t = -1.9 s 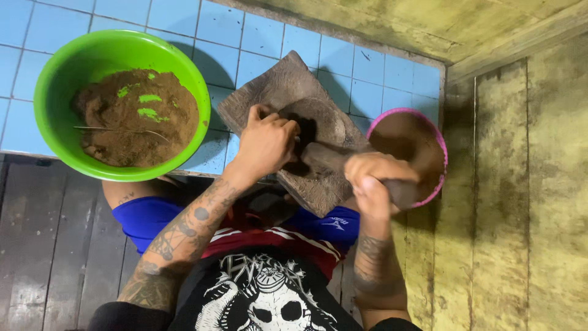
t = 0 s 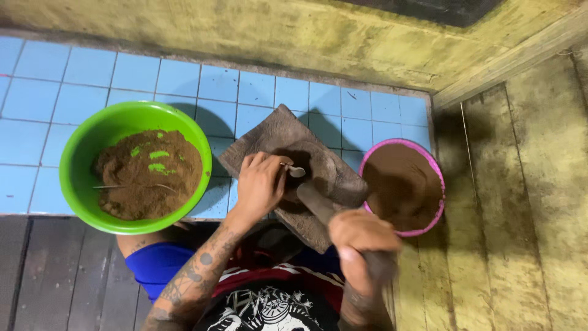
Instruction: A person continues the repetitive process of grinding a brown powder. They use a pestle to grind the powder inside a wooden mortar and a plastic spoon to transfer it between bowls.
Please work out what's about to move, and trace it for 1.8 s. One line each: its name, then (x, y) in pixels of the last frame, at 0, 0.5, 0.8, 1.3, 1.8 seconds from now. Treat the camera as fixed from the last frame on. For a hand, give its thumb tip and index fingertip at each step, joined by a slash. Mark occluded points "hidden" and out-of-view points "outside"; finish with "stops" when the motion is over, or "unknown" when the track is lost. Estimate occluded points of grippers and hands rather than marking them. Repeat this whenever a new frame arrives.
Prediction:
wooden pestle: (345, 230) (331, 232) (349, 246) (328, 224) (327, 211)
small plastic spoon: (293, 170) (292, 182) (298, 175) (293, 187) hidden
left hand: (285, 171)/(289, 166) (289, 181)/(289, 178) (286, 171)/(292, 168) (282, 182)/(293, 179) (287, 174)/(289, 172)
right hand: (350, 239)/(355, 244) (311, 229)/(324, 242) (331, 255)/(343, 263) (313, 230)/(322, 233) (310, 208)/(318, 218)

